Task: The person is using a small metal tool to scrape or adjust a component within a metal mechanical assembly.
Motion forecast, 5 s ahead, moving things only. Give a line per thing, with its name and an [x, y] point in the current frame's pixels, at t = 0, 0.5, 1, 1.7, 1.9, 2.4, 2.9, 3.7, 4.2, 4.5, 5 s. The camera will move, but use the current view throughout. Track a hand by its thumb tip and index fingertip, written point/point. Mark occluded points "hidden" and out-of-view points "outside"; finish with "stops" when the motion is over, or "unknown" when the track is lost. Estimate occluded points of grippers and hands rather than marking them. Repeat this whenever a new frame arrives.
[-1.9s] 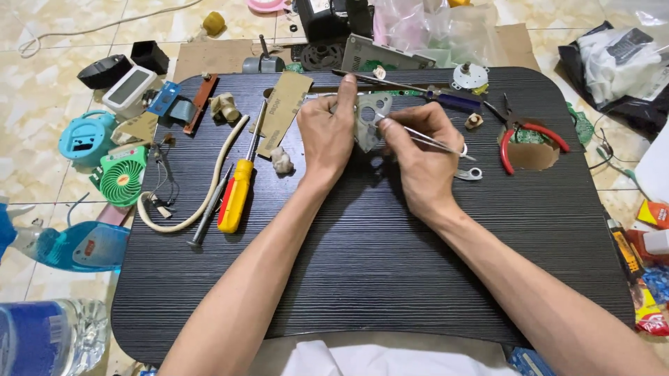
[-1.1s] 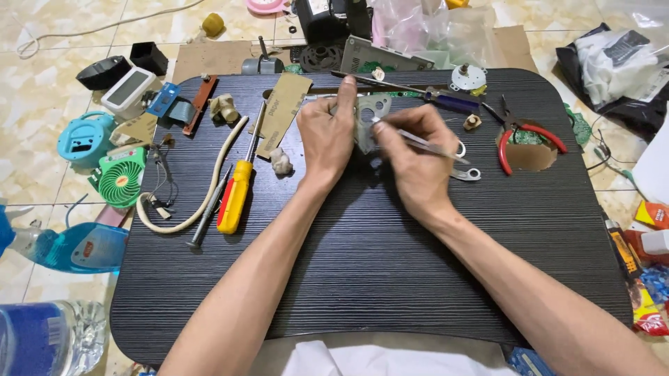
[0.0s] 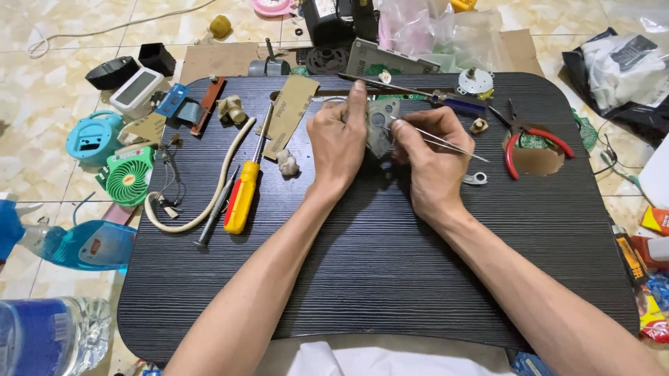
left hand: [360, 87]/[363, 135] [353, 91]/[363, 133] [352, 91]/[362, 133] [355, 86]/[365, 134] [351, 91]/[361, 136] [392, 162]/[379, 123] [391, 153]/[386, 134] [401, 160]/[390, 124] [393, 158]/[383, 131] [397, 159]/[387, 127] [397, 157]/[386, 126]
right hand: [394, 124]/[405, 121] [389, 126]/[400, 123] [382, 127]/[394, 123] [377, 134]/[389, 130] [383, 131]/[393, 127] [392, 122]/[404, 118] [398, 120]/[413, 121] [401, 121]/[414, 123] [388, 128]/[403, 131] [390, 118]/[404, 123] [392, 119]/[407, 122]

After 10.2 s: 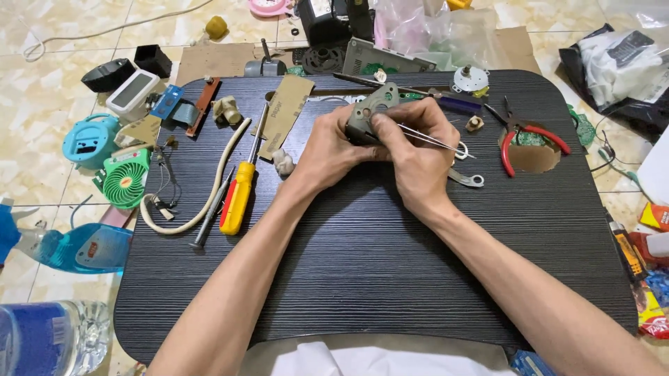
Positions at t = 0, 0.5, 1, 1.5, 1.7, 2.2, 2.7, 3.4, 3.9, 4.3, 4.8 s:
triangular gray metal bracket: [369, 114] [372, 116] [370, 115] [372, 113] [372, 113] [370, 115] [366, 125] [369, 133] [365, 136] stops
metal tweezers: [428, 138] [430, 135] [438, 129] [439, 117] [435, 118] [426, 124] [430, 122] [428, 125] [428, 126] stops
left hand: [393, 159]/[382, 129] [393, 157]/[385, 127] [398, 159]/[387, 123] [399, 160]/[387, 124] [399, 159]/[387, 122] [397, 158]/[385, 127] [394, 151]/[379, 129] [360, 102]/[368, 114] [353, 88]/[348, 132] [349, 86]/[350, 133] [347, 92]/[346, 135]
right hand: [377, 113]/[393, 115] [384, 113]/[396, 113] [388, 108]/[398, 106] [398, 108]/[410, 100] [399, 106]/[410, 103] [387, 109]/[402, 108] [390, 114]/[405, 110] [389, 115]/[405, 112] [388, 114]/[403, 110] [383, 116]/[397, 112] [382, 118]/[396, 112]

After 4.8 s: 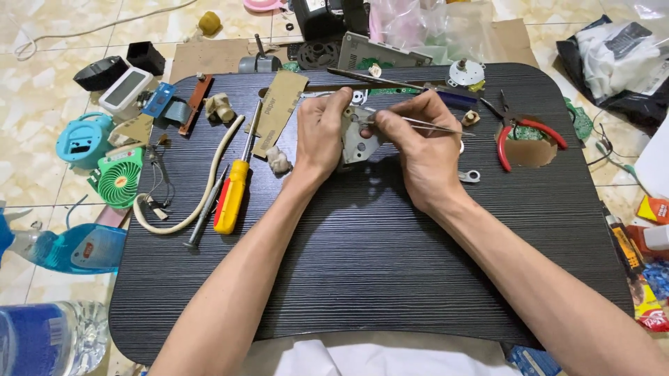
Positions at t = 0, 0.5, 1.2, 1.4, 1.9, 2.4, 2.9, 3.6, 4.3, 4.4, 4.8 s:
metal tweezers: [420, 123] [417, 127] [417, 127] [415, 127] [421, 125] [425, 127] [426, 125] [430, 119] [432, 120] stops
right hand: [379, 114]/[393, 109] [374, 117]/[391, 114] [374, 119]/[390, 116] [377, 116]/[393, 113] [374, 111]/[390, 107] [376, 115]/[393, 111] [380, 114]/[397, 111] [388, 106]/[402, 104] [390, 107]/[404, 106] [387, 111]/[403, 110] [393, 106]/[408, 107]

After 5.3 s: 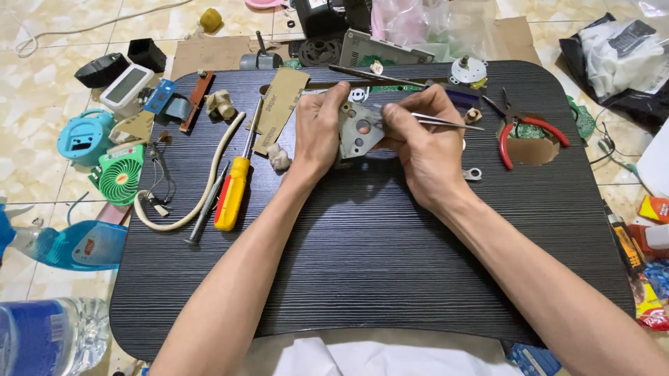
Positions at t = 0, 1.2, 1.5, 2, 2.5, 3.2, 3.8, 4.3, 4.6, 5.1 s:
triangular gray metal bracket: [360, 128] [357, 127] [358, 128] [356, 127] [358, 126] [356, 126] [356, 125] [367, 116] [355, 100] [358, 105]
metal tweezers: [431, 120] [429, 122] [429, 122] [431, 119] [435, 121] [433, 127] [433, 123] [429, 128] [453, 141] [421, 152]
left hand: [345, 82]/[343, 129] [342, 81]/[341, 129] [341, 84]/[342, 130] [342, 83]/[340, 129] [345, 82]/[340, 127] [344, 83]/[340, 126] [340, 80]/[338, 127] [339, 77]/[343, 125] [328, 79]/[328, 123] [324, 78]/[325, 123]
right hand: [388, 104]/[404, 103] [392, 104]/[408, 104] [389, 106]/[406, 106] [396, 104]/[408, 103] [398, 104]/[412, 104] [391, 112]/[408, 111] [395, 106]/[411, 107] [382, 114]/[393, 109] [410, 119]/[401, 133] [403, 149]/[401, 127]

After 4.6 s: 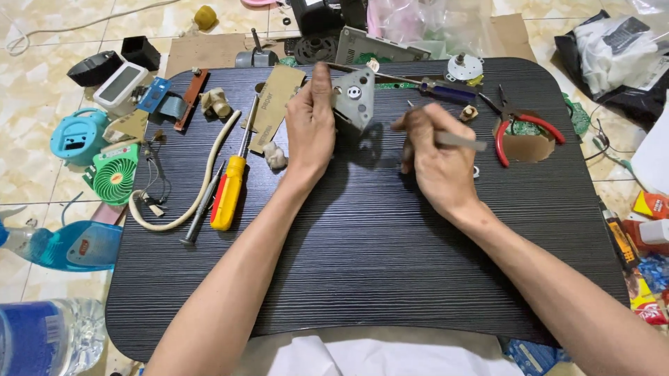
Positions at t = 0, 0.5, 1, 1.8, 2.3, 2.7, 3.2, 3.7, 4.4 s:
triangular gray metal bracket: [352, 98] [355, 103] [345, 97] [355, 113] [352, 137] [355, 129] [349, 130] [357, 125] [354, 114]
metal tweezers: [450, 139] [418, 150] [385, 195] stops
crumpled dirty tissue wad: [274, 156] [274, 156] [274, 156] [358, 140] [346, 108] [363, 103] [346, 108] [371, 102] [361, 128]
left hand: [325, 77]/[325, 121] [321, 76]/[322, 122] [309, 73]/[319, 121] [319, 70]/[325, 117] [328, 79]/[341, 126] [327, 74]/[339, 124] [323, 73]/[340, 124] [326, 74]/[331, 128] [314, 69]/[323, 119]
right hand: [408, 117]/[399, 131] [401, 147]/[398, 125] [409, 159]/[385, 148] [369, 152]/[364, 134] [351, 119]/[349, 105] [365, 103]/[364, 101] [352, 109]/[350, 105] [374, 109]/[377, 97] [372, 130]/[370, 116]

